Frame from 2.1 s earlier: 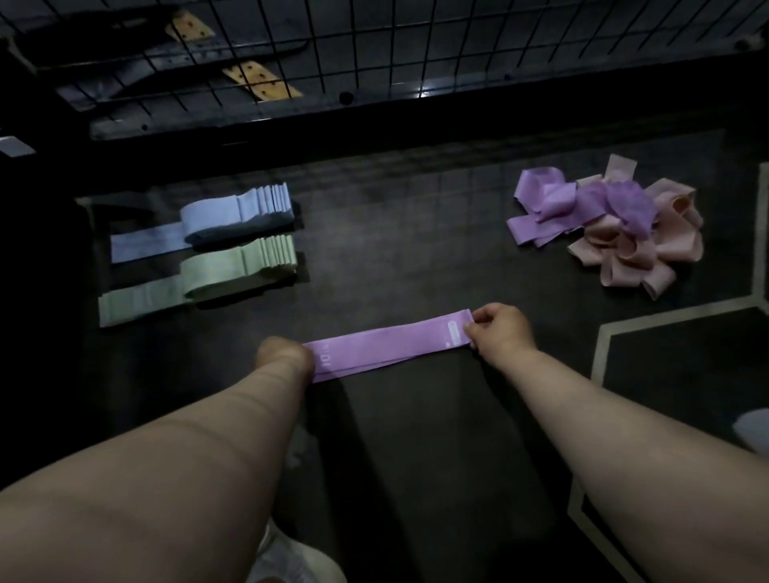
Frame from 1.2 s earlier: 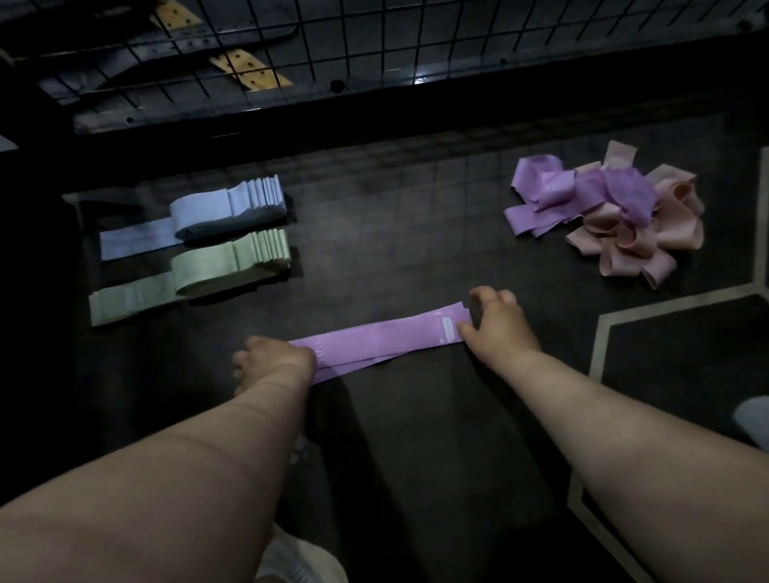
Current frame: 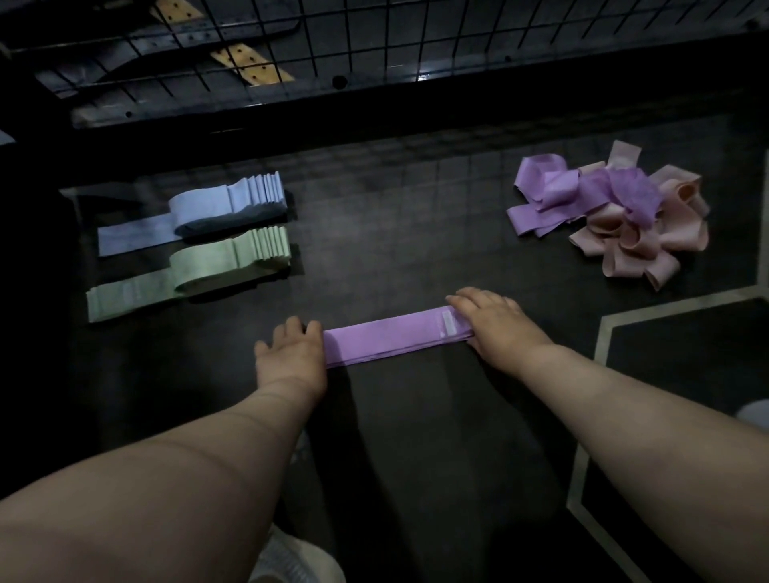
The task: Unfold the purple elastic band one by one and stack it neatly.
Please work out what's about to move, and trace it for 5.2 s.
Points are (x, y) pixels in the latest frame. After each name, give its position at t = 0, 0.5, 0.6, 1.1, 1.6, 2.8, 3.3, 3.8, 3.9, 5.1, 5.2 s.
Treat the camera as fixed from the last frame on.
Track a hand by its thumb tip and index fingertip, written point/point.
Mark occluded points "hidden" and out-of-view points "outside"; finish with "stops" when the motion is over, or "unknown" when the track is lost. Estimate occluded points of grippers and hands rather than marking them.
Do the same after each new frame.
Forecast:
purple elastic band: (547, 179) (547, 179) (547, 179) (547, 179) (547, 179) (545, 180) (568, 146) (521, 186) (514, 187) (436, 213) (432, 213)
left hand: (312, 353)/(316, 333) (280, 350)/(258, 353) (277, 353)/(266, 354) (273, 352)/(265, 352) (330, 304)/(305, 295) (532, 202)/(529, 180) (541, 181)/(547, 167) (476, 222)/(492, 210) (467, 221)/(485, 213) outside outside
right hand: (471, 332)/(449, 290) (470, 312)/(474, 318) (471, 314)/(474, 320) (469, 321)/(472, 322) (482, 306)/(489, 308) (542, 185)/(547, 175) (631, 75)/(619, 71) (607, 120)/(591, 124) (617, 125)/(603, 125) (582, 251)/(565, 234) (570, 212)/(621, 160)

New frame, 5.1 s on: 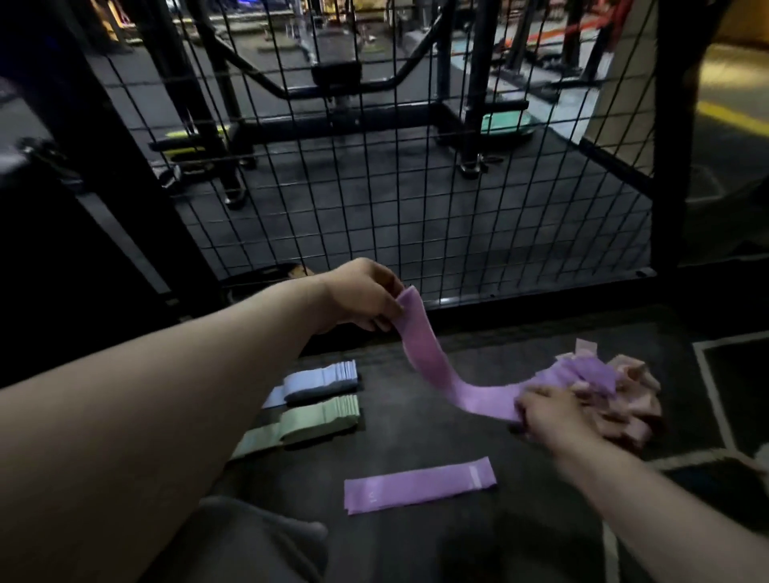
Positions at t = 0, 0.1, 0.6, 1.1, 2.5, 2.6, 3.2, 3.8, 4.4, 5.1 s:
purple elastic band: (447, 381) (443, 379) (469, 414) (453, 410) (418, 483) stops
left hand: (399, 315)/(404, 310) (421, 322)/(421, 319) (446, 371)/(479, 330) (462, 408)/(471, 402) (357, 481)/(347, 481) (353, 479)/(347, 481) (381, 488)/(384, 473) (355, 490)/(339, 501) (350, 496)/(337, 501) (500, 380)/(500, 383)
right hand: (518, 399)/(512, 393) (501, 381)/(523, 360) (474, 331)/(476, 331) (515, 310)/(509, 327) (476, 461)/(481, 465) (478, 462)/(484, 465) (482, 481)/(470, 458) (487, 468)/(495, 467) (484, 474)/(491, 470) (510, 412)/(510, 396)

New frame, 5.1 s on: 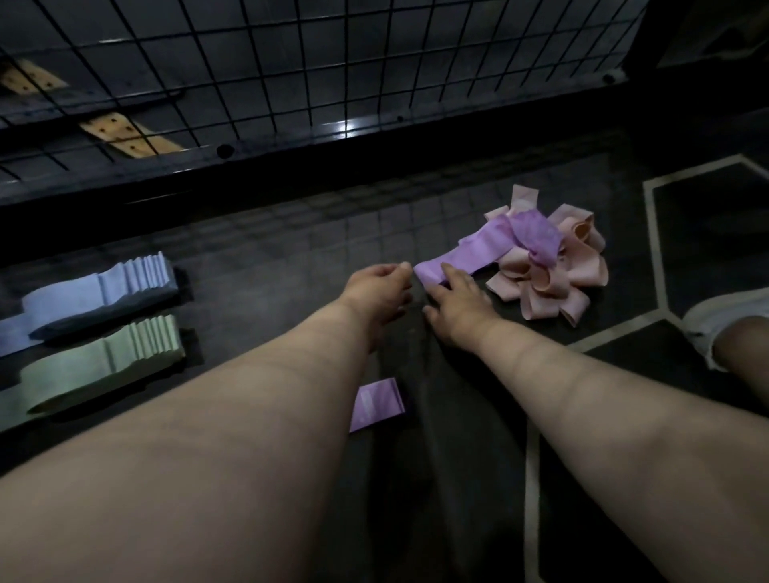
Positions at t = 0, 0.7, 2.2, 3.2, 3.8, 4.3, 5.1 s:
purple elastic band: (466, 255) (448, 270) (407, 283) hidden hidden hidden hidden
left hand: (411, 265)/(412, 269) (416, 299)/(433, 292) (305, 231)/(314, 228) unknown
right hand: (424, 305)/(425, 277) (410, 309)/(419, 267) (472, 232)/(471, 225) unknown

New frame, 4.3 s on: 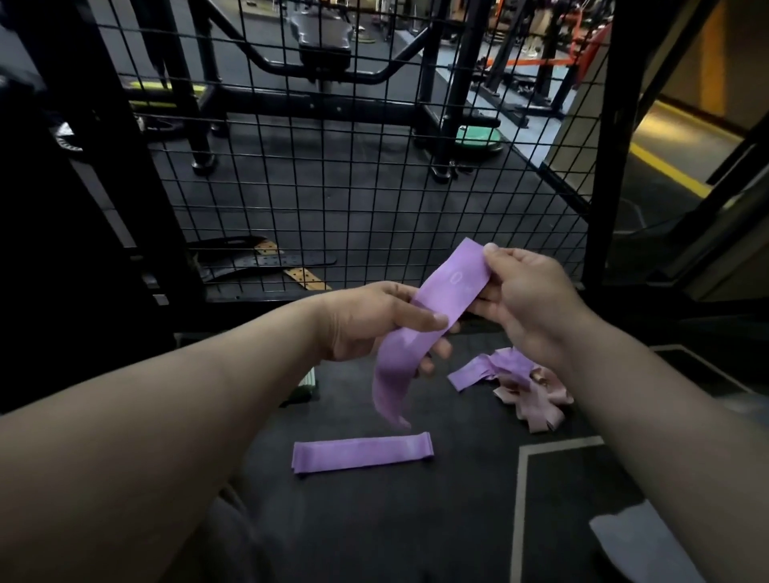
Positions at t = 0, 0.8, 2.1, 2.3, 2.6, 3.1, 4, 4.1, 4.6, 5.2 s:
purple elastic band: (411, 333) (384, 337) (381, 440) (374, 444) (367, 444) stops
left hand: (443, 326)/(452, 334) (376, 264)/(388, 252) unknown
right hand: (486, 245)/(470, 260) (401, 396)/(395, 390) (444, 435)/(445, 427) (433, 439)/(436, 432) (426, 441)/(427, 435) (427, 443)/(437, 435) (426, 431)/(436, 434) (427, 432)/(433, 439) (429, 440)/(432, 442) (420, 443)/(425, 442)

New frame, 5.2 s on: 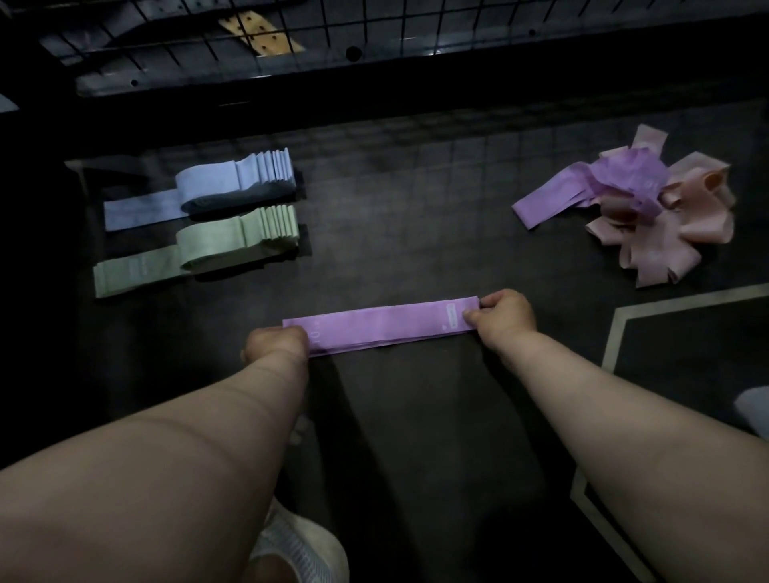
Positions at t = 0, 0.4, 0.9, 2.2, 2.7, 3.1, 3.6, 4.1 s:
purple elastic band: (562, 190) (562, 190) (562, 190) (560, 201) (520, 234) (467, 158) (363, 127) (363, 174)
left hand: (292, 331)/(288, 332) (278, 317)/(279, 326) (351, 279)/(321, 275) (581, 206)/(583, 215) (482, 120)/(476, 145) outside unknown
right hand: (466, 311)/(474, 311) (460, 307)/(473, 302) (495, 278)/(503, 284) (571, 239)/(566, 200) (547, 250)/(550, 242) (552, 254)/(542, 240) (554, 288)/(546, 239) (630, 395)/(589, 360)

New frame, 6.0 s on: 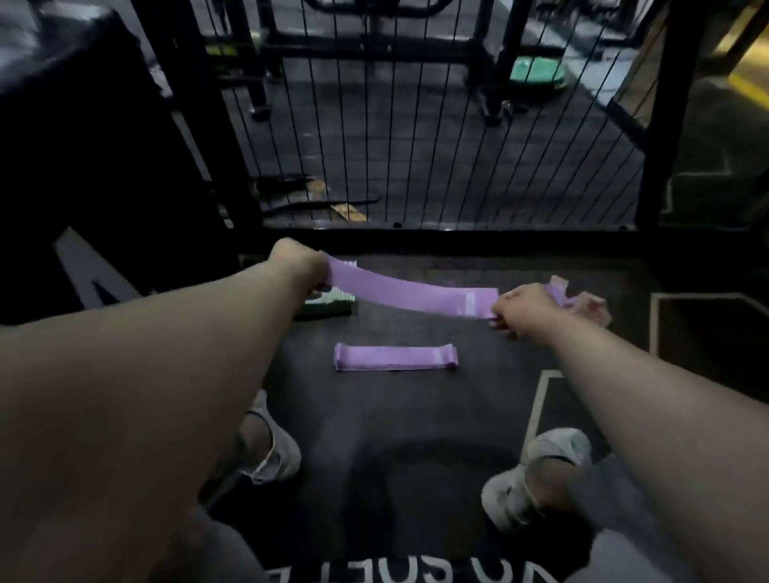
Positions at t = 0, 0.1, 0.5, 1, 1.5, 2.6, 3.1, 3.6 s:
purple elastic band: (411, 296) (406, 307) (400, 343) (400, 352) stops
right hand: (496, 309)/(495, 310) (483, 311)/(479, 314) (458, 344)/(456, 342) (455, 347)/(456, 348) (444, 371)/(434, 335) (426, 365)/(421, 335) (411, 363)/(407, 341) (407, 362)/(407, 339)

